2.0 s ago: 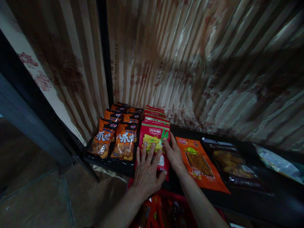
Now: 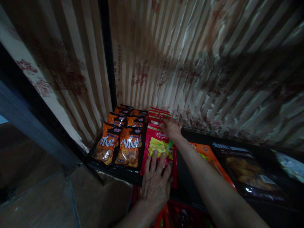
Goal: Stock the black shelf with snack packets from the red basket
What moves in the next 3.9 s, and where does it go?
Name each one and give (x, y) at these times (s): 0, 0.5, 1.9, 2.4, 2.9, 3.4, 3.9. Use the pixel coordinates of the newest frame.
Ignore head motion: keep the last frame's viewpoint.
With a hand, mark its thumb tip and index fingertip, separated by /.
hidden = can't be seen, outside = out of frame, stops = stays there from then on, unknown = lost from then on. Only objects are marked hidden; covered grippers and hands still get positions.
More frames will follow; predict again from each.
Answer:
left hand: (172, 179)/(172, 162) (172, 179)/(173, 161) (171, 177)/(172, 158) (172, 175)/(172, 158) (173, 176)/(172, 160) (172, 178)/(172, 160) (168, 177)/(164, 157)
right hand: (162, 125)/(162, 121) (161, 120)/(159, 119) (158, 117)/(159, 116) (158, 114)/(158, 112) (157, 121)/(156, 121) (160, 119)/(161, 114) (177, 151)/(180, 145)

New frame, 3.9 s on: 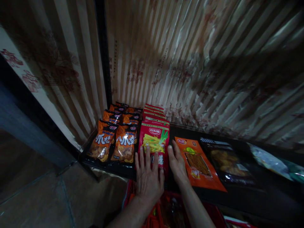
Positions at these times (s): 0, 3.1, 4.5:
left hand: (162, 170)/(158, 152) (158, 176)/(161, 159) (162, 180)/(161, 159)

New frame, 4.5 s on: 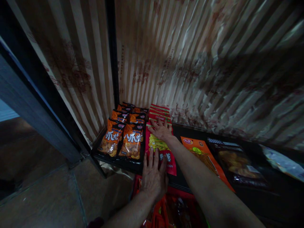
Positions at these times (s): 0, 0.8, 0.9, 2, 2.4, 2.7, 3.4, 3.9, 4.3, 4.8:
left hand: (167, 176)/(166, 156) (168, 176)/(169, 158) (168, 177)/(169, 159) (163, 183)/(163, 166) (158, 176)/(159, 161) (157, 176)/(157, 160) (155, 172)/(156, 159) (156, 171)/(157, 157) (156, 170)/(157, 157) (173, 203)/(184, 197)
right hand: (148, 127)/(151, 120) (147, 126)/(152, 119) (148, 125)/(152, 118) (203, 213)/(194, 190) (182, 155)/(177, 147) (178, 155)/(170, 147) (177, 148)/(173, 142) (178, 140)/(173, 135) (180, 143)/(176, 137) (217, 219)/(209, 202)

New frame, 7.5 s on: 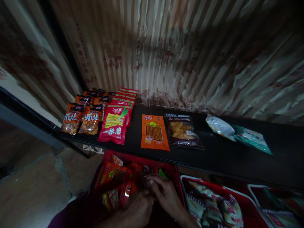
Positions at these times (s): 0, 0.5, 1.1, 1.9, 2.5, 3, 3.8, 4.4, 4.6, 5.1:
orange packet of snack sticks: (154, 132) (154, 132) (154, 132) (150, 137) (145, 147) (150, 149) (153, 164) (148, 168) (149, 165) (147, 167)
left hand: (150, 206)/(156, 208) (144, 160)/(152, 151) (148, 158)/(151, 149) (144, 155)/(147, 155) (131, 151)/(129, 152) (140, 156)/(138, 154) (140, 149)/(140, 149) (132, 139)/(132, 143) (135, 142)/(135, 145) (138, 148)/(138, 152)
right hand: (151, 181)/(145, 182) (162, 162)/(157, 159) (162, 155)/(159, 145) (154, 159)/(150, 153) (151, 173)/(145, 166) (170, 160)/(167, 159) (163, 161)/(161, 157) (158, 162)/(155, 161) (161, 160)/(158, 158) (162, 152)/(160, 152)

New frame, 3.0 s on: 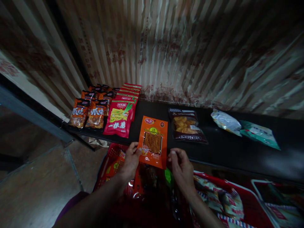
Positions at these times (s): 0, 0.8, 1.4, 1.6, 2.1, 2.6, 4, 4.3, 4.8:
orange packet of snack sticks: (153, 142) (156, 156) (151, 160) (152, 157) (150, 159) (153, 155) (147, 140) (146, 137) (152, 132)
left hand: (144, 148)/(142, 146) (144, 141)/(144, 141) (136, 131)/(136, 136) (139, 135)/(139, 138) (142, 140)/(142, 144) (144, 147)/(145, 147) (138, 133)/(138, 132) (138, 131)/(138, 130) (142, 140)/(144, 132)
right hand: (172, 152)/(170, 151) (166, 152)/(164, 149) (161, 153)/(158, 152) (163, 152)/(161, 150) (165, 145)/(163, 145) (167, 142)/(166, 142) (164, 150)/(161, 149) (159, 157)/(157, 152) (164, 150)/(164, 146)

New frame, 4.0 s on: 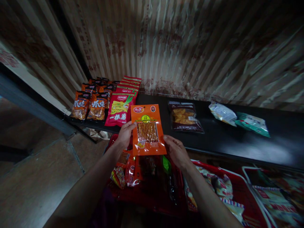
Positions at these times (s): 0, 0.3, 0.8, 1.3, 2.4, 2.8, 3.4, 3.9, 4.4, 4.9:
orange packet of snack sticks: (147, 130) (146, 127) (152, 123) (153, 121) (155, 120) (159, 119) (153, 129) (162, 141) (157, 141) (153, 143)
left hand: (139, 123)/(139, 122) (139, 121)/(139, 120) (143, 129)/(144, 122) (147, 137)/(145, 119) (148, 134)/(140, 117) (151, 127)/(153, 119) (150, 132)/(150, 130) (153, 143)/(155, 138) (148, 128)/(148, 127) (144, 126)/(142, 125)
right hand: (163, 137)/(161, 138) (159, 144)/(157, 140) (163, 138)/(164, 135) (162, 136)/(163, 133) (164, 133)/(163, 129) (162, 140)/(160, 132) (174, 131)/(177, 124) (175, 129)/(177, 128) (170, 130)/(172, 128) (168, 130)/(166, 129)

